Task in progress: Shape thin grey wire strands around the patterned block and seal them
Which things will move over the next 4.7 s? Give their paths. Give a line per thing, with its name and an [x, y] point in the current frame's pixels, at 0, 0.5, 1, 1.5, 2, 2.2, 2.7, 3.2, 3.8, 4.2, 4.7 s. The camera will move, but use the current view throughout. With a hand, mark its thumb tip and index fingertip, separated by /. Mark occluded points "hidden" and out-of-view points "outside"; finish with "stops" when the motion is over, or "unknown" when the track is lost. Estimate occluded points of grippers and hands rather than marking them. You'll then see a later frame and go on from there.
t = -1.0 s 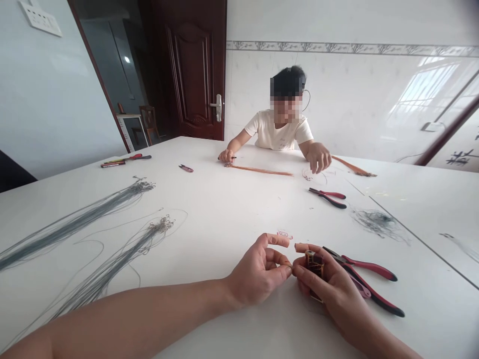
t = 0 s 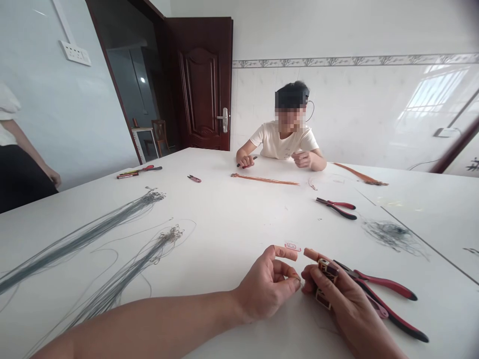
gold and dark red patterned block (lighter): [326, 281] [329, 293] [327, 295] [324, 294] [324, 295] [324, 295] [323, 294] [323, 295] stops
left hand: [303, 281]/[295, 260] [305, 269]/[298, 253] [304, 268]/[299, 253] [303, 269]/[297, 257] [303, 271]/[297, 260] [303, 271]/[298, 260] [302, 271]/[297, 260] [303, 273]/[295, 261] stops
right hand: [313, 266]/[306, 253] [321, 263]/[309, 290] [318, 264]/[306, 295] [315, 264]/[304, 295] [316, 267]/[304, 293] [313, 264]/[302, 292] [313, 264]/[300, 288] [313, 263]/[299, 294] [314, 265]/[301, 295] [316, 261]/[303, 294] [315, 264]/[310, 297]

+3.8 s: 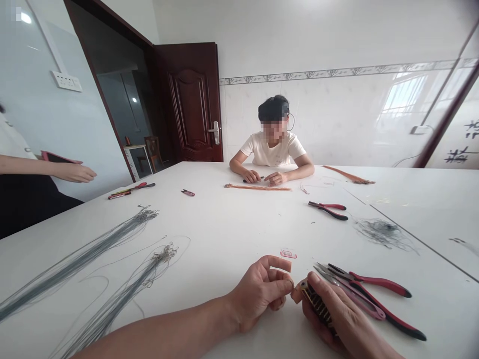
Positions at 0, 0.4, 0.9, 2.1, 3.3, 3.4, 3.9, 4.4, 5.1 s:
gold and dark red patterned block (lighter): [318, 306] [318, 307] [317, 307] [333, 290] [327, 280] stops
thin grey wire strand: [293, 287] [292, 289] [292, 289] [307, 270] [307, 286] [307, 283] stops
left hand: [299, 283]/[290, 271] [299, 284]/[290, 271] [299, 285]/[288, 272] [307, 270]/[300, 254] [308, 288]/[301, 262] [309, 288]/[301, 263] stops
right hand: [307, 272]/[299, 306] [309, 269]/[300, 305] [308, 271]/[308, 307] [318, 261]/[310, 275] [307, 278]/[305, 266] [307, 278]/[304, 265] [309, 272]/[304, 264] [308, 275]/[305, 265] [311, 270]/[304, 261]

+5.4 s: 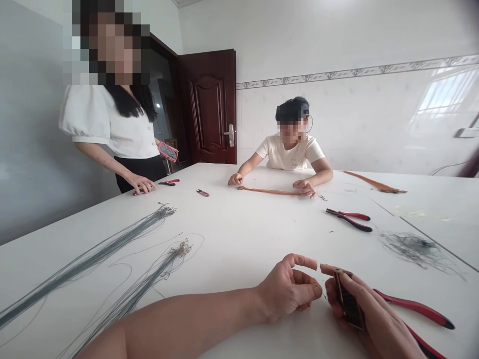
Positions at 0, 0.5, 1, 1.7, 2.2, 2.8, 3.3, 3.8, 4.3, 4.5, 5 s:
gold and dark red patterned block (lighter): [349, 300] [347, 289] [346, 290] [348, 289] [349, 311] [348, 305] [345, 308] [343, 307] [353, 306] [357, 299] [357, 300]
thin grey wire strand: [324, 295] [323, 292] [325, 292] [323, 295] [322, 282] [325, 281] [323, 284] [323, 284] [326, 284] [327, 288] [326, 289]
left hand: [327, 292]/[315, 269] [328, 293]/[320, 270] [329, 294]/[320, 271] [324, 292]/[315, 269] [323, 277]/[315, 261] [326, 279]/[319, 262] [327, 280]/[320, 264] [328, 282]/[321, 264] [328, 282]/[321, 265] [328, 285]/[320, 265] [330, 287]/[320, 266]
right hand: [341, 275]/[321, 268] [326, 283]/[321, 269] [325, 284]/[323, 269] [333, 270]/[327, 263] [338, 273]/[333, 313] [336, 277]/[335, 312] [337, 281]/[329, 308] [335, 283]/[326, 308] [341, 277]/[328, 284] [333, 284]/[331, 274] [331, 280]/[331, 274]

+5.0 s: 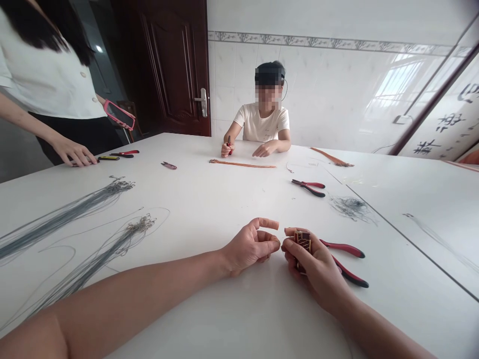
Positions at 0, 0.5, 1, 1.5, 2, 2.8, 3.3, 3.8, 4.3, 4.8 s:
gold and dark red patterned block (lighter): [303, 250] [299, 247] [285, 249] [285, 252] hidden hidden hidden hidden hidden hidden
right hand: [285, 238]/[286, 233] [280, 239]/[282, 236] [279, 250]/[276, 239] [275, 253]/[274, 241] [276, 248]/[279, 240] [279, 247]/[281, 237] [280, 246]/[281, 237] [280, 245]/[280, 240] [281, 246]/[281, 240] [284, 244]/[284, 235]

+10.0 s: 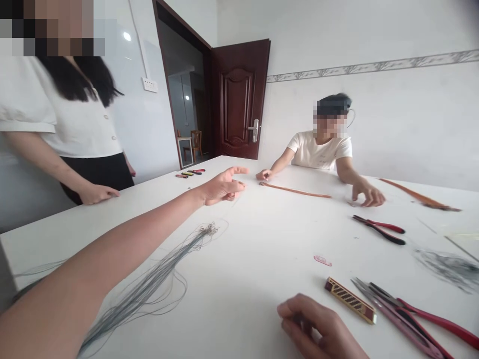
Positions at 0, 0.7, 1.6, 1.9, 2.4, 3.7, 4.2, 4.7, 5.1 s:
thin grey wire strand: [244, 186] [282, 289] [257, 305] [250, 309] [246, 310] [253, 307] [253, 307] [254, 306] [259, 306]
left hand: [246, 187]/[251, 173] [363, 249]/[355, 219] [357, 264]/[355, 234] [356, 270]/[355, 239] [353, 276]/[355, 237] [352, 265]/[364, 232] [350, 264]/[361, 234] [348, 268]/[360, 232] [347, 267]/[357, 232]
right hand: [289, 317]/[284, 322] [375, 257]/[377, 238] [359, 260]/[364, 250] [356, 266]/[358, 256] [349, 262]/[355, 253] [362, 259]/[360, 240] [359, 259]/[358, 238] [357, 259]/[355, 239] [356, 252]/[357, 237]

